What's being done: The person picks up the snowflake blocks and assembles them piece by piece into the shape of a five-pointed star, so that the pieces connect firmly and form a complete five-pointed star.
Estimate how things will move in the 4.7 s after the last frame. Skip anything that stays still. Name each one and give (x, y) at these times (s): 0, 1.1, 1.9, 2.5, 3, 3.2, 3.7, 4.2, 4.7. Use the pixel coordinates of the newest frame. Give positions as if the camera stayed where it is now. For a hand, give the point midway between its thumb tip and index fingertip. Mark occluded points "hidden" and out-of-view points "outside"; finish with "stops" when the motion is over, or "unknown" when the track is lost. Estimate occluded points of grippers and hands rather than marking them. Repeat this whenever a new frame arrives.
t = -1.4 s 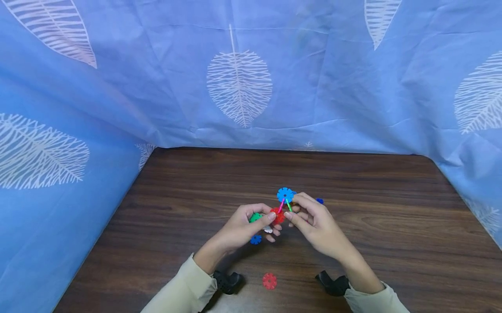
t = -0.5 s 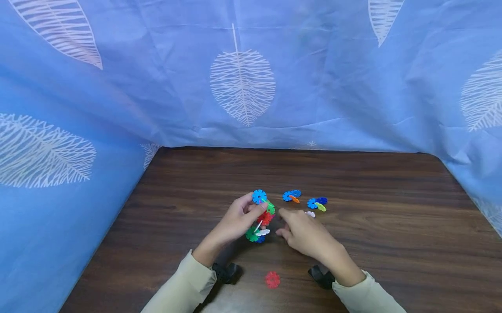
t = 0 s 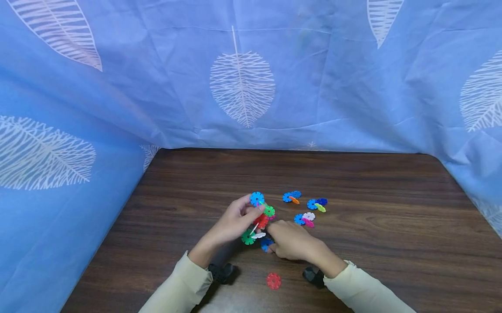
multicolored snowflake block assembly: (260, 221) (269, 225) (274, 227) (274, 234) (277, 237) (279, 238) (278, 244) (279, 233) (279, 231)
single blue snowflake block: (267, 245) (283, 214) (284, 213) (284, 221) (288, 225) (291, 226) (292, 232) (290, 220) (288, 217)
blue, yellow and navy block cluster: (317, 205) (317, 205) (317, 205) (320, 204) (310, 200) (299, 207) (296, 217) (306, 203) (302, 200)
left hand: (271, 207) (278, 210) (281, 214) (285, 220) (288, 222) (290, 222) (290, 226) (289, 218) (287, 214)
right hand: (275, 248) (288, 218) (295, 212) (328, 198) (321, 205) (309, 215) (300, 213) (310, 207) (307, 203)

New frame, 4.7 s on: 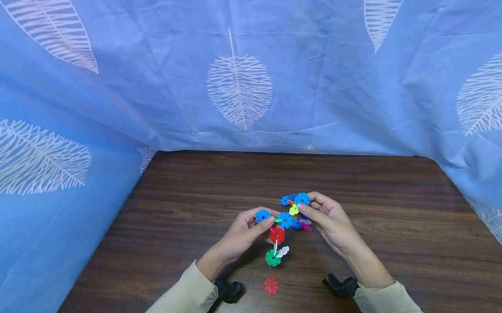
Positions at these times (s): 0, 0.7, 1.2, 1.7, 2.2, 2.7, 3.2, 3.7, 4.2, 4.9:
multicolored snowflake block assembly: (276, 235) (279, 235) (275, 238) (276, 234) (277, 243) (264, 241) (259, 237) (261, 236) (265, 235) (270, 236)
single blue snowflake block: (285, 221) (283, 219) (281, 224) (279, 220) (277, 231) (264, 229) (258, 224) (259, 225) (263, 223) (265, 224)
blue, yellow and navy block cluster: (299, 205) (297, 207) (294, 211) (289, 206) (281, 214) (267, 211) (260, 206) stops
light green snowflake block: (269, 213) (269, 213) (269, 213) (269, 213) hidden hidden hidden (277, 214) (277, 219) (277, 221)
left hand: (284, 218) (286, 223) (285, 227) (283, 224) (282, 215) (276, 214) (271, 207) (272, 211) (272, 208) (274, 207)
right hand: (304, 207) (301, 210) (299, 215) (295, 210) (288, 215) (284, 216) (277, 220) (283, 216) (282, 222) (283, 226)

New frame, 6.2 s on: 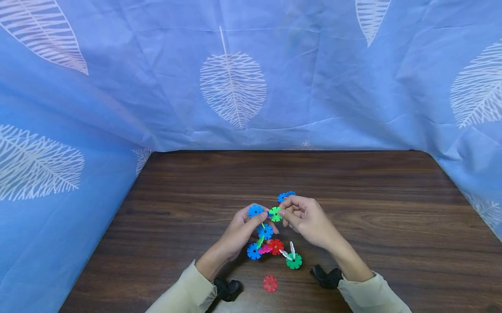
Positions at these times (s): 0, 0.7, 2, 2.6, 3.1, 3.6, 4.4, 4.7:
multicolored snowflake block assembly: (271, 243) (270, 245) (268, 243) (267, 241) (271, 237) (269, 244) (267, 253) (266, 246)
single blue snowflake block: (265, 232) (265, 238) (262, 235) (261, 235) (263, 234) (261, 245) (259, 252) (258, 246)
blue, yellow and navy block cluster: (258, 215) (257, 219) (252, 217) (248, 219) (249, 221) (251, 241) (250, 245) (248, 241)
light green snowflake block: (275, 214) (275, 221) (271, 218) (267, 217) (269, 216) (261, 227) (261, 235) (258, 230)
blue, pink and white block cluster: hidden (293, 210) (284, 207) (281, 207) (278, 201) (264, 209) (268, 216) (264, 211)
right hand: (285, 212) (307, 213) (290, 209) (286, 214) (287, 203) (274, 204) (280, 218) (285, 226)

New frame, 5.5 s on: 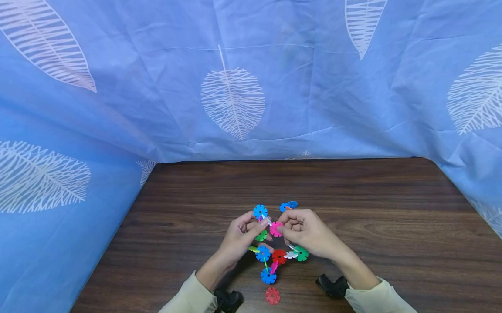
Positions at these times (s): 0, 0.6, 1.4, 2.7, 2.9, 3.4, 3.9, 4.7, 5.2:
multicolored snowflake block assembly: (271, 252) (266, 252) (265, 251) (268, 258) (267, 253) (267, 248) (266, 239) (262, 244) (260, 238)
blue, yellow and navy block cluster: (253, 250) (248, 253) (243, 255) (244, 260) (244, 256) (247, 255) (245, 250) (252, 264) (250, 258)
light green snowflake block: (261, 236) (258, 240) (252, 237) (255, 246) (254, 241) (253, 237) (252, 232) (249, 244) (245, 238)
blue, pink and white block cluster: (262, 217) (259, 219) (250, 219) (252, 223) (249, 219) (247, 219) (242, 213) (235, 228) (230, 224)
pink snowflake block: (277, 229) (274, 227) (265, 224) (270, 231) (266, 224) (265, 221) (261, 213) (254, 224) (248, 218)
blue and orange block cluster: (289, 206) (289, 206) (289, 208) (280, 223) (283, 211) (281, 210) (274, 203) (260, 207) (253, 201)
left hand: (275, 222) (273, 226) (271, 229) (275, 232) (273, 228) (273, 225) (266, 213) (262, 214) (257, 208)
right hand: (285, 232) (280, 228) (298, 203) (284, 226) (287, 217) (286, 218) (279, 216) (281, 206) (279, 304)

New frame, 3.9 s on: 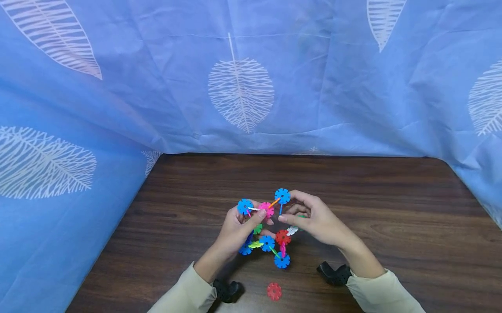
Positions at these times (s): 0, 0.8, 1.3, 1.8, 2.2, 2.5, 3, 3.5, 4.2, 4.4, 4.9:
multicolored snowflake block assembly: (271, 237) (267, 241) (264, 234) (267, 237) (276, 245) (276, 246) (278, 248) (280, 250) (282, 246) (282, 243) (280, 241)
single blue snowflake block: (267, 243) (271, 249) (267, 243) (272, 247) (283, 252) (283, 253) (285, 255) (287, 259) (287, 261) (287, 257) (292, 246)
blue, yellow and navy block cluster: (249, 246) (255, 260) (253, 254) (257, 258) (268, 264) (269, 266) (271, 268) (272, 273) (273, 274) (273, 272) (284, 261)
light green snowflake block: (256, 229) (253, 240) (250, 234) (253, 238) (263, 245) (263, 246) (266, 248) (267, 252) (267, 253) (267, 251) (272, 249)
blue, pink and white block cluster: (247, 209) (239, 223) (234, 219) (239, 224) (250, 235) (253, 237) (254, 239) (257, 243) (256, 242) (256, 241) (254, 249)
pink snowflake block: (266, 210) (259, 220) (253, 214) (257, 219) (264, 223) (264, 226) (266, 228) (269, 232) (269, 231) (268, 230) (258, 238)
blue and orange block cluster: (280, 200) (265, 203) (259, 197) (263, 201) (268, 208) (266, 208) (269, 210) (270, 211) (271, 211) (269, 209) (259, 215)
single red snowflake block: (274, 291) (274, 291) (275, 292) (289, 255) (285, 227) (284, 225) (286, 228) (284, 227) (284, 227) (283, 225) (277, 224)
left hand: (272, 210) (267, 210) (263, 205) (268, 211) (276, 217) (276, 216) (280, 214) (283, 218) (280, 215) (279, 215) (277, 222)
right hand: (285, 213) (288, 204) (281, 300) (294, 261) (291, 229) (288, 231) (289, 234) (289, 233) (303, 209) (294, 219) (297, 218)

